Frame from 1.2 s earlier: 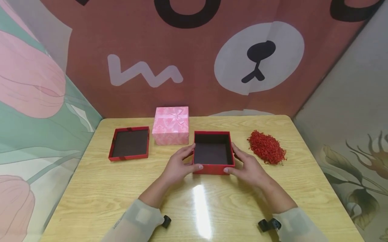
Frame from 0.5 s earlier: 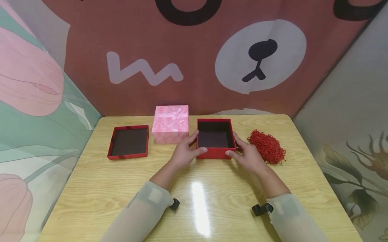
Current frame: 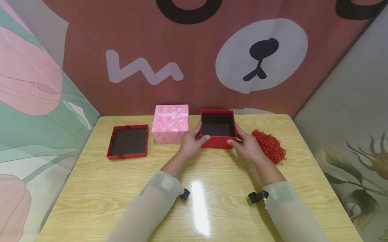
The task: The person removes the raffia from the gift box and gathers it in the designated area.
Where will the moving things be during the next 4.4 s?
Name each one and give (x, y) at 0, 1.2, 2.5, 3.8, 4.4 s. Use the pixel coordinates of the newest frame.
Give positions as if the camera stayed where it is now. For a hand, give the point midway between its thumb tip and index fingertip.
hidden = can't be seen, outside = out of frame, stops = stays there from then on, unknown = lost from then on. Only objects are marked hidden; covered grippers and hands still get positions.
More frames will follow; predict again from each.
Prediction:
red open gift box: (218, 129) (221, 120) stops
left hand: (207, 129) (211, 120) (202, 129) (164, 131) (157, 131)
right hand: (233, 131) (237, 122) (234, 130) (203, 138) (196, 135)

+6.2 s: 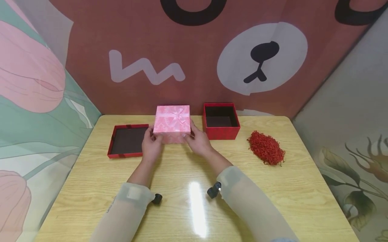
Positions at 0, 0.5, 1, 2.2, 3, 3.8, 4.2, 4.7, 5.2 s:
pink gift box base: (172, 138) (175, 142) (178, 147) (185, 163) (191, 176) (196, 180) (196, 180) (196, 161) (196, 161)
pink box lid with bow: (172, 120) (175, 123) (177, 127) (184, 142) (191, 153) (196, 156) (196, 156) (196, 153) (195, 150)
left hand: (160, 130) (161, 134) (164, 139) (170, 155) (177, 167) (182, 170) (181, 170) (181, 168) (180, 165)
right hand: (188, 126) (191, 130) (193, 134) (202, 150) (210, 164) (216, 168) (215, 167) (216, 165) (216, 163)

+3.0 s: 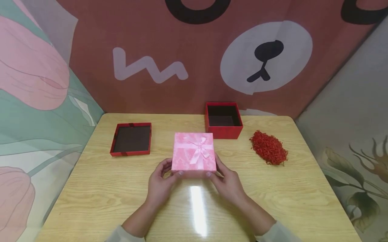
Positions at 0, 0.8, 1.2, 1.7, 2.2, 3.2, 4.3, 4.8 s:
pink gift box base: (194, 175) (198, 179) (198, 179) (198, 159) stops
pink box lid with bow: (194, 152) (198, 156) (198, 155) (198, 153) (198, 150) (185, 147) (155, 151) (144, 151)
left hand: (180, 166) (184, 169) (184, 169) (183, 167) (182, 164) (169, 161) (130, 162) (113, 164)
right hand: (212, 163) (218, 168) (218, 167) (218, 165) (218, 162) (208, 159) (184, 163) (172, 168)

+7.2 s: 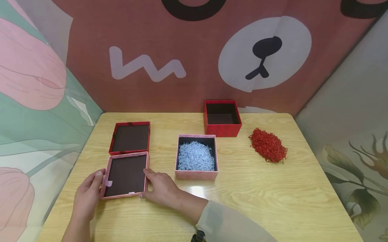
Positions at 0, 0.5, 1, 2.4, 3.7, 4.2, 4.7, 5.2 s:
light blue raffia bunch: (196, 157) (196, 157) (196, 157) (196, 157) (196, 157) (196, 157) (186, 156) (184, 157)
left hand: (102, 171) (103, 170) (103, 168) (154, 164) (183, 159) stops
right hand: (143, 181) (143, 181) (144, 179) (165, 167) (190, 150) (189, 152) (185, 154) (186, 161)

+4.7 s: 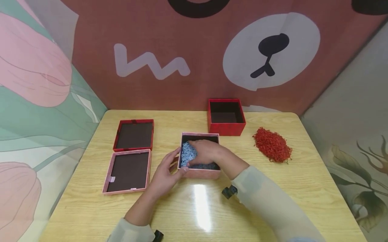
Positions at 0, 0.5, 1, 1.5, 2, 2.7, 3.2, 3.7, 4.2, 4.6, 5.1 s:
light blue raffia bunch: (189, 155) (187, 156) (188, 160) (187, 162) (195, 162) (199, 160) (204, 157) (216, 154) (234, 150) (245, 150) (247, 152)
right hand: (188, 153) (188, 159) (188, 162) (186, 165) (187, 164) (190, 158) (195, 152) (209, 145) (226, 142) (239, 140) (243, 141)

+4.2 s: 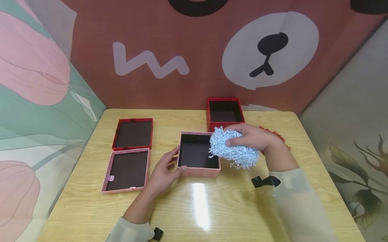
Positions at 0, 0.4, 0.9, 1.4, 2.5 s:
light blue raffia bunch: (233, 149) (244, 149) (246, 151) (244, 154) (241, 154)
right hand: (225, 141) (238, 139) (242, 140) (240, 143) (240, 146)

